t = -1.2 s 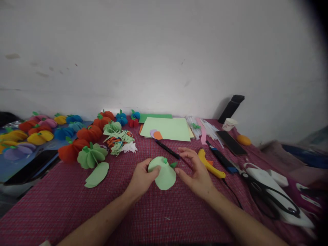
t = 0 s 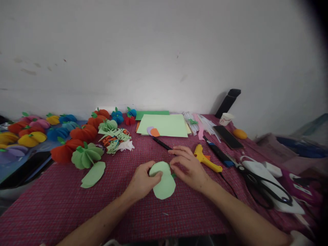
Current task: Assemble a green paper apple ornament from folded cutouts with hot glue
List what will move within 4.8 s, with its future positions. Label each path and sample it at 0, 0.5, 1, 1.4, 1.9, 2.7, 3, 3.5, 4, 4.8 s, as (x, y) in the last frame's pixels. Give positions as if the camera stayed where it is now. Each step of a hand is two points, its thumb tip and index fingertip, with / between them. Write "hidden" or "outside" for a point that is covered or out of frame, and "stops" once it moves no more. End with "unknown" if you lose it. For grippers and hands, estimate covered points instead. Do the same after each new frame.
light green paper apple with stem and leaf: (163, 180) (164, 180) (163, 177) (162, 170) (162, 169) (163, 164) (163, 164) (163, 166) (166, 178) (167, 181)
left hand: (162, 172)/(159, 175) (164, 172)/(161, 174) (161, 168)/(161, 167) (159, 163)/(160, 159) (162, 167)/(164, 166) (162, 167)/(163, 169) (162, 167)/(162, 169) (160, 164)/(157, 159) (130, 145)/(126, 140) (128, 143)/(128, 145)
right hand: (174, 165)/(171, 166) (176, 164)/(170, 164) (174, 165)/(173, 149) (170, 170)/(169, 152) (168, 170)/(169, 156) (168, 167)/(170, 156) (169, 167)/(170, 156) (168, 170)/(169, 157) (171, 179)/(168, 166) (176, 162)/(175, 156)

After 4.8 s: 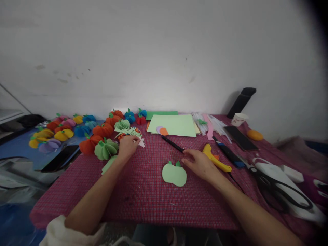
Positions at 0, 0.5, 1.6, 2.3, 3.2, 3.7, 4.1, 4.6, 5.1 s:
crumpled white tissue: (140, 141) (153, 146) (185, 149) (175, 172) (176, 161) (188, 158) (183, 161) (184, 159) (180, 163)
left hand: (140, 140)/(140, 142) (149, 136)/(147, 138) (169, 170)/(172, 169) (167, 177)/(169, 177) (167, 177)/(168, 177) (167, 178)/(168, 177) (167, 178)/(168, 178) (166, 178)/(168, 176) (165, 176)/(168, 174)
right hand: (183, 159)/(183, 153) (170, 158)/(170, 146) (185, 148)/(180, 144) (174, 173)/(172, 172) (177, 162)/(175, 163) (185, 155)/(186, 151) (188, 161)/(182, 158) (183, 163)/(184, 158) (181, 165)/(179, 163)

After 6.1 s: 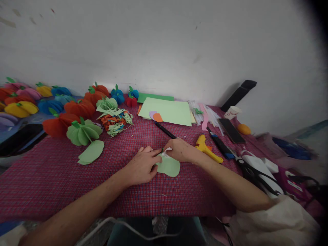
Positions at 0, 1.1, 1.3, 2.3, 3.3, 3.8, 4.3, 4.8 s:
crumpled white tissue: (167, 151) (179, 147) (172, 152) (177, 139) (174, 144) (169, 142) (166, 145) (164, 147)
right hand: (168, 151)/(165, 153) (179, 151)/(176, 147) (172, 155)/(170, 152) (178, 141)/(178, 138) (180, 149)/(176, 145) (173, 145)/(173, 145) (168, 155)/(166, 153) (165, 157)/(166, 159)

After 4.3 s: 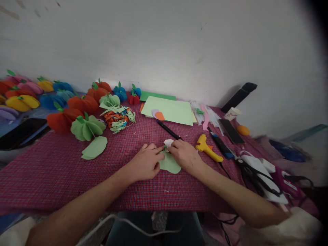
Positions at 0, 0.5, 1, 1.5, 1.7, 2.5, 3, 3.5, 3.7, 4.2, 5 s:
crumpled white tissue: (169, 143) (167, 145) (165, 146) (167, 146) (170, 144) (163, 147) (164, 144) (173, 142) (177, 136) (161, 152) (161, 152)
left hand: (159, 164)/(162, 162) (159, 163)/(162, 162) (158, 167)/(162, 166) (157, 168)/(162, 164) (157, 168)/(162, 165) (158, 167)/(160, 166) (157, 168)/(160, 166) (158, 167)/(163, 165) (160, 157)/(159, 156) (164, 162)/(156, 158) (164, 163)/(161, 160)
right hand: (170, 153)/(169, 151) (168, 155)/(168, 156) (168, 150)/(168, 152) (173, 144)/(172, 145) (173, 143)/(174, 145) (167, 154)/(168, 156) (167, 152)/(169, 154) (179, 134)/(178, 136) (176, 130)/(175, 130) (182, 151)/(183, 151) (177, 164)/(179, 163)

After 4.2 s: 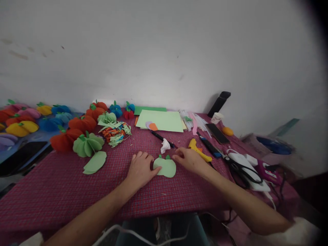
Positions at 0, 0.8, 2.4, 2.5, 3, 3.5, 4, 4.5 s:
light green paper apple with stem and leaf: (165, 167) (162, 169) (155, 150) (154, 151) (148, 144) (148, 143) (140, 140) (153, 160)
crumpled white tissue: (165, 146) (165, 146) (165, 146) (165, 146) (165, 146) (145, 157) (162, 148) (167, 141)
left hand: (160, 167)/(153, 164) (159, 167)/(157, 166) (150, 153)/(149, 154) (149, 152)/(148, 152) (145, 146)/(145, 143) (144, 145)/(145, 142) (136, 140)/(135, 137) (153, 156)/(153, 157)
right hand: (174, 155)/(176, 156) (171, 167)/(172, 166) (163, 156)/(163, 146) (162, 153)/(162, 150) (160, 158)/(157, 145) (149, 160)/(148, 153) (164, 151)/(166, 148) (172, 143)/(171, 143)

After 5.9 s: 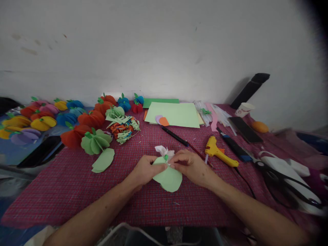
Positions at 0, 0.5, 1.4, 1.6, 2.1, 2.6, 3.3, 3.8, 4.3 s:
light green paper apple with stem and leaf: (167, 174) (167, 174) (168, 174) (168, 175) (167, 174) (167, 174) (167, 174) (167, 174) (164, 168)
left hand: (168, 166)/(166, 169) (168, 167)/(166, 170) (167, 167)/(165, 170) (167, 167)/(166, 170) (167, 167)/(166, 169) (168, 167)/(166, 170) (168, 166)/(166, 169) (168, 167)/(166, 169) (164, 161)/(165, 163)
right hand: (172, 165)/(168, 166) (170, 163)/(167, 162) (170, 161)/(170, 164) (171, 158)/(171, 161) (171, 160)/(169, 162) (172, 160)/(169, 163) (172, 157)/(169, 161) (173, 158)/(172, 161) (179, 147)/(176, 148)

